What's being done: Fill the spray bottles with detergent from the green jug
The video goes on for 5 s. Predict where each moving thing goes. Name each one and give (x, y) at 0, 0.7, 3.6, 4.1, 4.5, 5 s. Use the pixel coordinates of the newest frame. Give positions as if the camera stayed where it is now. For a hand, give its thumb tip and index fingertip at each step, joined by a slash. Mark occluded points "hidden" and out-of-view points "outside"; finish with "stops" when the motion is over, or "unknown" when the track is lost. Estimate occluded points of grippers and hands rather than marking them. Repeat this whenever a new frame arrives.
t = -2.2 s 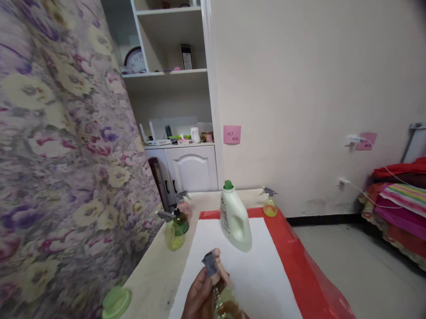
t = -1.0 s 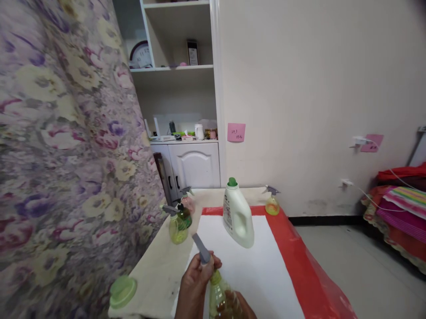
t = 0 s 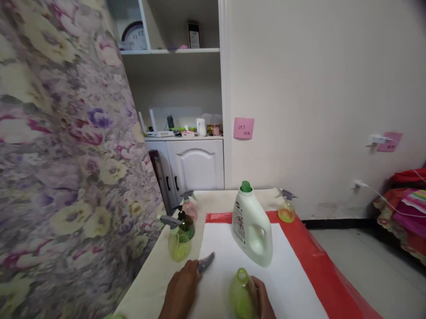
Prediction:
translucent yellow-green spray bottle body: (243, 295) (231, 280) (229, 276) stops
pale green detergent jug: (251, 226) (251, 226) (280, 241) (287, 272) (283, 272) (279, 272)
left hand: (197, 274)/(203, 264) (196, 274)/(202, 267) (218, 282)/(218, 264) (233, 262)/(236, 251) (233, 262)/(237, 255) (235, 264)/(237, 256)
right hand: (242, 317)/(246, 278) (233, 301)/(239, 266) (291, 223)/(305, 250) (299, 269)/(305, 286) unknown

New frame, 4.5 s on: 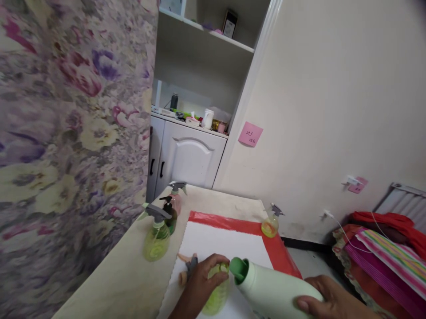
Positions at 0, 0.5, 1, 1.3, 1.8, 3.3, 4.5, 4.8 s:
pale green detergent jug: (285, 294) (279, 294) (288, 292) (290, 290) (293, 290) (299, 290) (303, 292) (303, 292)

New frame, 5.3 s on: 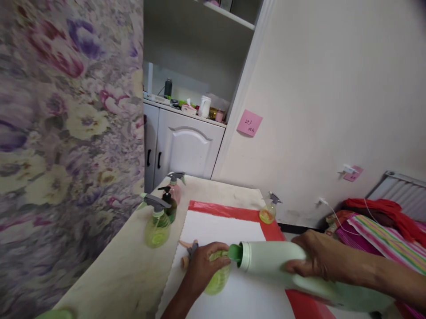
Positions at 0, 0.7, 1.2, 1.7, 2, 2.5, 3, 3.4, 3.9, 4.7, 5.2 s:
pale green detergent jug: (298, 271) (298, 271) (299, 271) (299, 271) (299, 271) (298, 271) (299, 271) (294, 287) (261, 239) (229, 219) (230, 216)
right hand: (287, 266)/(302, 267) (288, 266)/(302, 266) (287, 266)/(303, 267) (287, 267)/(300, 265) (286, 266)/(300, 266) (286, 266)/(300, 265) (286, 265)/(300, 265) (287, 275)/(296, 283) (282, 220)/(286, 246) (255, 226)/(253, 226) (212, 295)/(223, 255)

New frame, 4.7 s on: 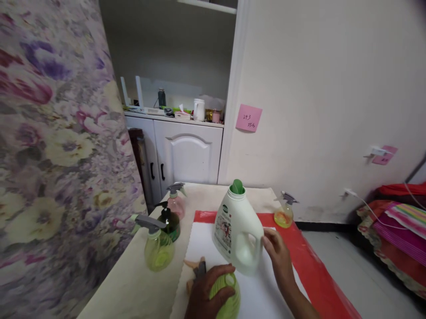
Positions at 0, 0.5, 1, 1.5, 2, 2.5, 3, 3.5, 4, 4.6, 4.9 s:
translucent yellow-green spray bottle body: (225, 297) (225, 301) (226, 301) outside outside outside outside outside outside outside outside
grey and pink trigger spray head with tube: (198, 270) (198, 270) (198, 276) (197, 277) (153, 270) (202, 261) (238, 283) (239, 282) (241, 285) (217, 275) (223, 283)
left hand: (230, 289)/(233, 271) (228, 285)/(231, 270) (184, 298)/(192, 283) (187, 295)/(192, 286) (177, 301)/(173, 273) (226, 288)/(217, 265) (251, 306)/(243, 291) (252, 311)/(245, 289) (251, 312)/(250, 289) (230, 302)/(232, 286) (225, 318)/(234, 300)
right hand: (266, 240)/(265, 239) outside/(233, 276) outside/(234, 277) outside/(244, 296) outside/(242, 297) outside/(242, 294) outside/(242, 293) outside/(242, 291) outside/(240, 291) outside outside

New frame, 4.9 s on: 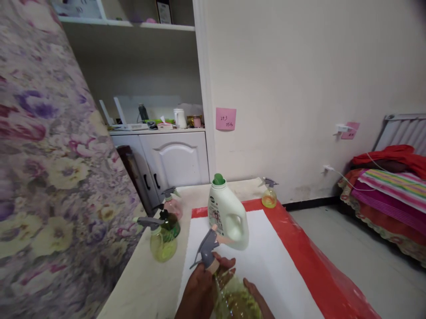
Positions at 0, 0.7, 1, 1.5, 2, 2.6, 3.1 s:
translucent yellow-green spray bottle body: (235, 301) (226, 284) (225, 289) (225, 292) (224, 292) (227, 293) (221, 286)
right hand: (247, 279)/(227, 286) (242, 277)/(225, 271) (244, 273)/(224, 265) (242, 271)/(216, 282) (238, 274)/(216, 290) (239, 265)/(215, 278) (237, 288)/(240, 270)

